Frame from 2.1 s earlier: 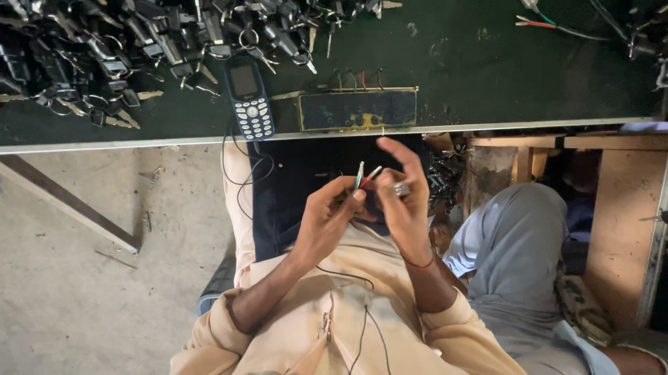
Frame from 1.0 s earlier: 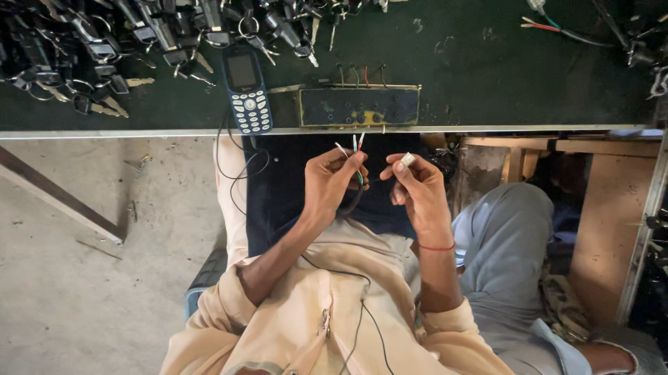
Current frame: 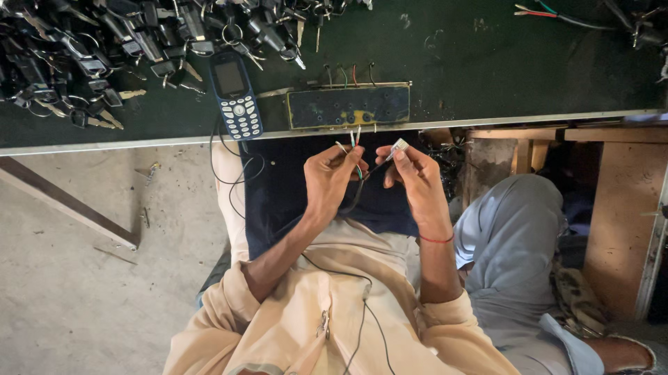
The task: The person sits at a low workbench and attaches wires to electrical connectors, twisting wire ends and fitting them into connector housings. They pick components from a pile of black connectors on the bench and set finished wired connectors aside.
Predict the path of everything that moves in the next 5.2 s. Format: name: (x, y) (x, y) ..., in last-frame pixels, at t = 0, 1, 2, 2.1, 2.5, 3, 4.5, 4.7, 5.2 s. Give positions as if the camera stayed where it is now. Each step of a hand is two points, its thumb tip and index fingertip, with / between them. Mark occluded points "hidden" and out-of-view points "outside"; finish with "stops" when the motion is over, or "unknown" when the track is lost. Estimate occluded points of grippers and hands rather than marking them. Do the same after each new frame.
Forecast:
black ignition switch with wire harness: (357, 196) (343, 191) (342, 192) (342, 193) (343, 182) (339, 193) (347, 193) stops
left hand: (358, 150)/(363, 156) (352, 140)/(351, 150) (350, 139)/(353, 141) (351, 139)/(352, 144) (345, 141)/(346, 144) (329, 153)/(328, 158) (337, 143)/(331, 169) (340, 141)/(327, 170) (339, 133)/(338, 159)
right hand: (396, 151)/(380, 153) (373, 140)/(369, 159) (375, 143)/(368, 161) (376, 140)/(369, 158) (355, 148)/(351, 150) (349, 146)/(338, 152) (349, 140)/(344, 145) (352, 139)/(348, 144) (360, 172)/(349, 162)

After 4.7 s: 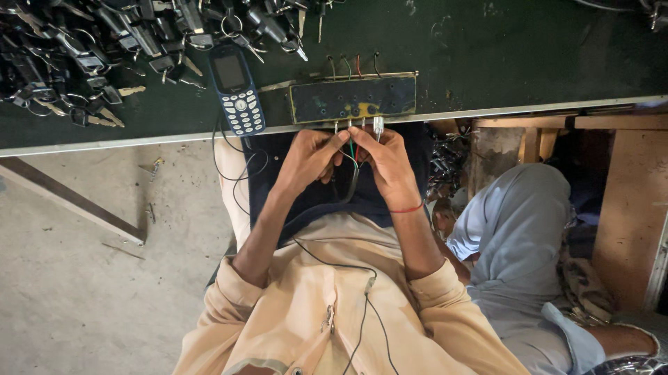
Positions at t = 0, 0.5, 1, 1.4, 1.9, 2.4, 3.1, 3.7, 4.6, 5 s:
black ignition switch with wire harness: (353, 185) (352, 183) (347, 167) (357, 167) (343, 174) (349, 173) (344, 172) (349, 175) (347, 164) (346, 176)
pair of keys on a ring: hidden hidden hidden hidden (434, 177) (434, 188) (631, 103) (431, 142) (394, 147) (406, 146)
left hand: (345, 133)/(332, 163) (344, 125)/(343, 152) (345, 109)/(347, 138) (387, 203)/(400, 179) (404, 199)/(412, 162) (408, 201)/(399, 178) (409, 191)/(392, 170) (397, 184)/(389, 167) (383, 180)/(380, 151) (399, 195)/(396, 166)
right hand: (357, 131)/(353, 136) (366, 164)/(355, 154) (360, 188)/(360, 167) (387, 196)/(386, 158) (443, 181)/(431, 168) (429, 188)/(427, 178) (559, 122)/(567, 112) (432, 155)/(426, 127) (395, 157)/(394, 139) (418, 160)/(403, 147)

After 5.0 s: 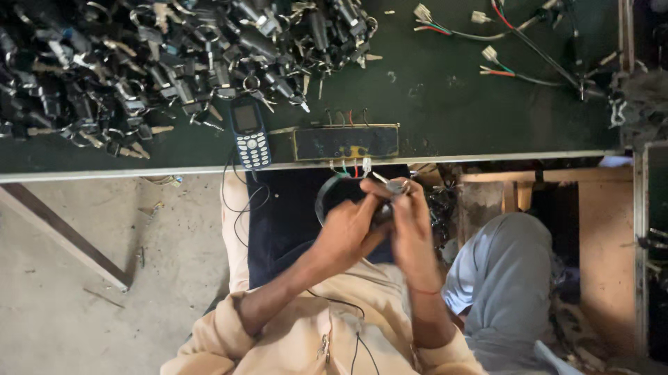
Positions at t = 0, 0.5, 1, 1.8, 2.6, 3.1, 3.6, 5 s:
black ignition switch with wire harness: (339, 214) (289, 206) hidden hidden hidden hidden hidden hidden
black ignition switch with wire harness: (541, 82) (541, 82) (541, 82) (528, 76) (596, 47) (600, 74) (357, 201) (367, 226)
pair of keys on a ring: (392, 187) (320, 231) hidden hidden hidden hidden hidden hidden
left hand: (388, 232)/(384, 205) (328, 227)/(321, 176) outside (342, 245)/(357, 231) (351, 250)/(363, 241) (356, 256)/(370, 247) (352, 178)/(372, 166) (360, 211)/(369, 214)
right hand: (403, 199)/(390, 189) (405, 224)/(432, 188) (409, 199)/(403, 192) (505, 70)/(506, 58) (616, 32)/(648, 14) (666, 56)/(667, 38) (366, 217)/(355, 203) (386, 201)/(374, 190)

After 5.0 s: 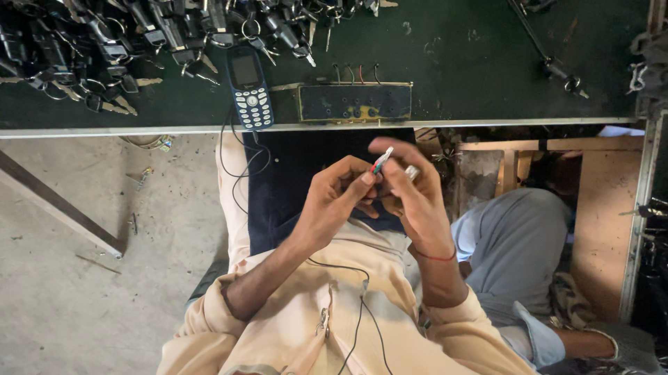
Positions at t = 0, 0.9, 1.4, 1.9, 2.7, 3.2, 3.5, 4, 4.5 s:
black ignition switch with wire harness: (378, 190) (360, 198) (362, 192) (366, 256) (371, 201) (369, 193) (367, 193) (364, 192) (360, 189)
left hand: (368, 174)/(377, 178) (359, 176)/(364, 179) (363, 166)/(362, 175) (363, 265)/(367, 255) (369, 174)/(366, 175) (359, 150)/(356, 159) (360, 148)/(356, 155) (358, 145)/(355, 154) (363, 143)/(362, 145)
right hand: (397, 164)/(383, 153) (379, 169)/(377, 161) (378, 232)/(361, 212) (389, 342)/(384, 343) (413, 175)/(400, 177) (403, 145)/(388, 146) (397, 146)/(384, 153) (391, 148)/(381, 158) (377, 135)/(370, 149)

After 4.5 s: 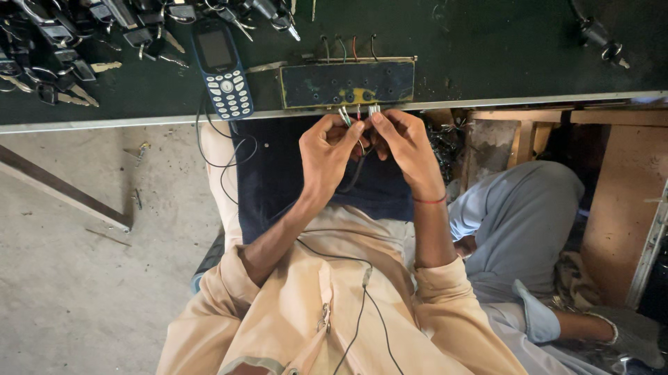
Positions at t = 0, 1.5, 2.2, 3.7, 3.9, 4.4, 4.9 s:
black ignition switch with wire harness: (356, 175) (354, 171) (350, 170) (339, 164) (340, 152) (352, 179) (355, 184)
left hand: (360, 124)/(358, 126) (349, 121)/(338, 137) (348, 114)/(340, 127) (337, 106)/(336, 125) (338, 100)/(339, 119) (330, 107)/(326, 114) (365, 134)/(363, 127)
right hand: (375, 115)/(367, 130) (363, 117)/(362, 126) (361, 118)/(356, 124) (350, 153)/(331, 138) (335, 162)/(326, 151) (381, 192)/(382, 173) (372, 195)/(375, 177)

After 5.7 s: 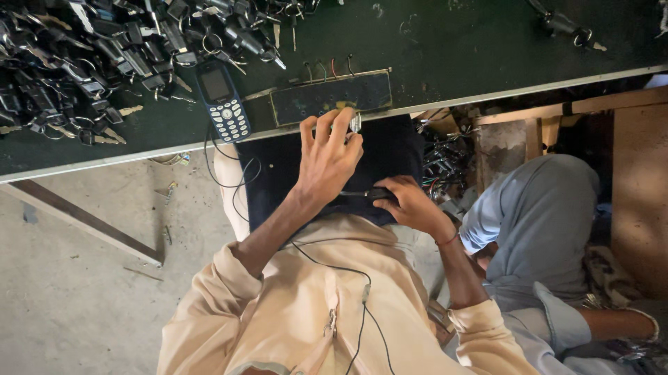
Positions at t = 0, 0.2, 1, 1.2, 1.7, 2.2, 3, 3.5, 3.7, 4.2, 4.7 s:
black ignition switch with wire harness: (355, 194) (358, 194) (355, 182) (355, 181) (346, 176) (345, 179) (334, 168) (324, 169) outside hidden hidden
black ignition switch with wire harness: (543, 10) (543, 10) (543, 10) (543, 10) (543, 10) (543, 10) (543, 10) (543, 10) (543, 10) outside (441, 78)
pair of keys on a ring: hidden hidden (432, 196) (433, 190) (630, 140) (450, 133) (405, 139) (353, 147) hidden hidden hidden
left hand: (356, 146)/(350, 142) (362, 137)/(356, 133) (396, 200)/(394, 187) (405, 201)/(390, 189) (390, 188)/(388, 167) (377, 182)/(381, 160) (367, 182)/(369, 155) (353, 190)/(342, 153) outside (153, 98)/(124, 41) (333, 165)/(321, 116)
right hand: (376, 206)/(377, 187) (379, 208)/(382, 193) (420, 199)/(417, 192) (425, 197)/(431, 190) (565, 153)/(570, 142) (426, 138)/(447, 113) (396, 145)/(400, 127) (560, 124)/(546, 116) (571, 120)/(562, 117) (523, 30)/(533, 16) (441, 113)/(446, 93)

